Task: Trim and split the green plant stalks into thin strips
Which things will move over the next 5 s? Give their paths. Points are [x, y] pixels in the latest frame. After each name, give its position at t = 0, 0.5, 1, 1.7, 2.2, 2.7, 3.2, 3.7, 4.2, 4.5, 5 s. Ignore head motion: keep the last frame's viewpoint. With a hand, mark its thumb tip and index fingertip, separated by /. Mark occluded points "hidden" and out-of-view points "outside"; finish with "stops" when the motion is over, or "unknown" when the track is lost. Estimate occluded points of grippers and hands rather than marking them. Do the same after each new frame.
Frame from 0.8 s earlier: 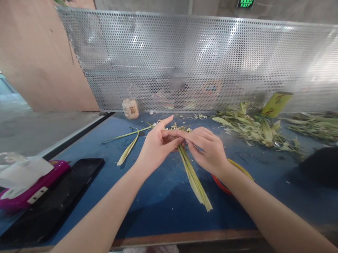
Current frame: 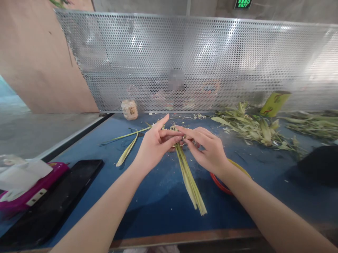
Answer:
pale green split plant stalk: [188, 176] [185, 176] [183, 174] [181, 167] [181, 170] [186, 177] [196, 178] [200, 173] [189, 169] stops
left hand: [182, 137]/[168, 115] [182, 138]/[170, 115] [177, 136]/[171, 120] [176, 135]/[172, 123] [178, 136]/[170, 115] [178, 136]/[165, 117] [181, 142]/[167, 116] [180, 140]/[164, 113] [178, 145]/[177, 111] [178, 144]/[175, 109] [175, 142]/[170, 112]
right hand: [190, 140]/[177, 127] [188, 142]/[174, 130] [187, 141]/[176, 131] [187, 139]/[178, 128] [182, 139]/[179, 128] [185, 138]/[181, 125] [185, 139]/[181, 124] [189, 144]/[179, 137] [189, 147]/[172, 135] [188, 146]/[177, 122] [190, 142]/[177, 128]

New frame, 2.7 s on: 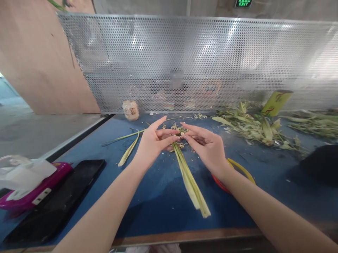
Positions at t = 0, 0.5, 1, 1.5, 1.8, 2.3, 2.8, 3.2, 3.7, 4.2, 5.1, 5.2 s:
pale green split plant stalk: [187, 176] [197, 177] [201, 172] [190, 169] [191, 169] [191, 168] [199, 172] [207, 182] [206, 181] [196, 177] [193, 180] [192, 178]
left hand: [179, 137]/[166, 117] [182, 142]/[168, 117] [181, 140]/[165, 114] [179, 145]/[177, 112] [179, 144]/[175, 110] [176, 142]/[171, 112] [181, 141]/[168, 113] [183, 144]/[172, 113] [184, 147]/[175, 115] [182, 146]/[174, 113] stops
right hand: [186, 138]/[182, 125] [186, 139]/[181, 124] [190, 144]/[180, 138] [190, 147]/[173, 135] [189, 145]/[178, 122] [191, 142]/[177, 129] [188, 141]/[184, 120] [190, 139]/[191, 112] [188, 142]/[188, 114] [194, 150]/[181, 150] [194, 148]/[177, 140] [192, 148]/[175, 136]

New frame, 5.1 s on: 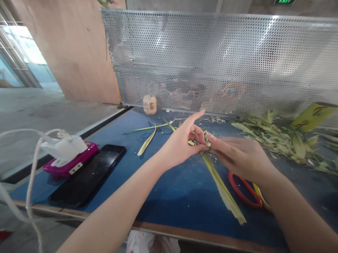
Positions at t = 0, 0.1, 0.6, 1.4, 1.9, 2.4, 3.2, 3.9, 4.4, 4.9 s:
pale green split plant stalk: [218, 181] [217, 179] [229, 173] [215, 169] [213, 160] [220, 160] [231, 168] [222, 156] [217, 154] [207, 150]
left hand: [207, 147]/[206, 111] [205, 147]/[206, 111] [204, 140]/[198, 109] [200, 141]/[205, 110] [194, 138]/[206, 115] [196, 133]/[201, 113] [204, 138]/[194, 121] [203, 132]/[180, 114] [194, 133]/[181, 121] [191, 131]/[190, 124]
right hand: [219, 149]/[211, 137] [216, 149]/[208, 133] [217, 143]/[208, 128] [213, 145]/[209, 122] [210, 138]/[210, 122] [206, 141]/[205, 126] [213, 135]/[215, 120] [211, 135]/[213, 120] [209, 134]/[211, 122] [211, 135]/[212, 123]

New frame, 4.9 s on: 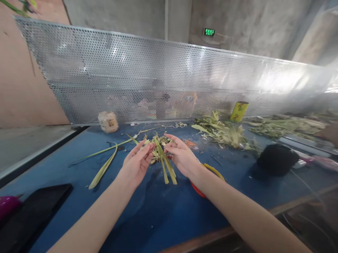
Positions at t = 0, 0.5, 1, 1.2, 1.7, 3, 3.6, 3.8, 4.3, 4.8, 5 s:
pale green split plant stalk: [165, 162] [165, 164] [172, 161] [168, 157] [163, 166] [156, 155] [159, 167] [160, 163] [170, 163] [169, 164] [170, 166]
left hand: [148, 146]/[147, 140] [152, 147]/[150, 139] [155, 147]/[156, 132] [157, 149]/[159, 133] [149, 145]/[151, 133] [148, 143]/[149, 134] [148, 141]/[148, 134] [150, 141]/[147, 134] [149, 138]/[144, 129] [152, 149]/[142, 124] [155, 153]/[148, 126]
right hand: [165, 147]/[166, 135] [168, 143]/[169, 128] [174, 137]/[173, 124] [173, 138]/[174, 123] [168, 140]/[165, 129] [162, 149]/[160, 149] [160, 151]/[159, 153] [161, 150]/[160, 151] [161, 147]/[160, 151] [161, 147]/[158, 152] [160, 149]/[158, 155]

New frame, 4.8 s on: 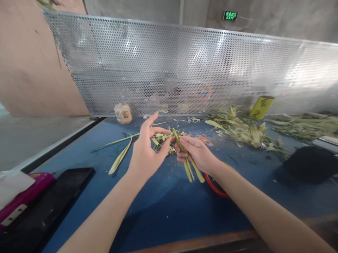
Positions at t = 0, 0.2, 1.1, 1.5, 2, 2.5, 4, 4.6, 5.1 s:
pale green split plant stalk: [186, 157] [188, 159] [181, 145] [179, 143] [180, 146] [177, 141] [178, 141] [188, 159] [185, 162]
left hand: [169, 140]/[160, 114] [171, 145]/[166, 117] [173, 148]/[155, 114] [173, 145]/[153, 114] [174, 147]/[153, 116] [173, 146]/[161, 120] [179, 155]/[179, 126] [175, 144]/[162, 124] [168, 151]/[174, 146]
right hand: [178, 139]/[175, 144] [177, 142]/[175, 147] [178, 147]/[172, 133] [178, 146]/[175, 132] [178, 147]/[174, 134] [179, 146]/[176, 134] [179, 146]/[176, 133] [175, 149]/[175, 134] [172, 156]/[168, 139]

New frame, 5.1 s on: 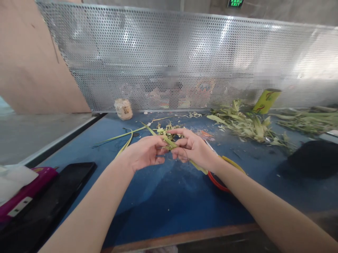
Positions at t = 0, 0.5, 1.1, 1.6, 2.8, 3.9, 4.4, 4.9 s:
pale green split plant stalk: [186, 156] [187, 155] [191, 151] [190, 152] [190, 162] [192, 162] [196, 168] [195, 164]
left hand: [169, 145]/[174, 140] [167, 144]/[168, 144] [173, 141]/[174, 132] [171, 139]/[166, 121] [166, 138]/[158, 106] [169, 143]/[166, 113] [171, 143]/[178, 114] [169, 148]/[168, 115]
right hand: [173, 150]/[169, 134] [177, 147]/[171, 133] [182, 135]/[174, 129] [179, 138]/[174, 135] [175, 138]/[178, 143] [174, 142]/[182, 149] [172, 150]/[183, 160] [175, 149]/[185, 158]

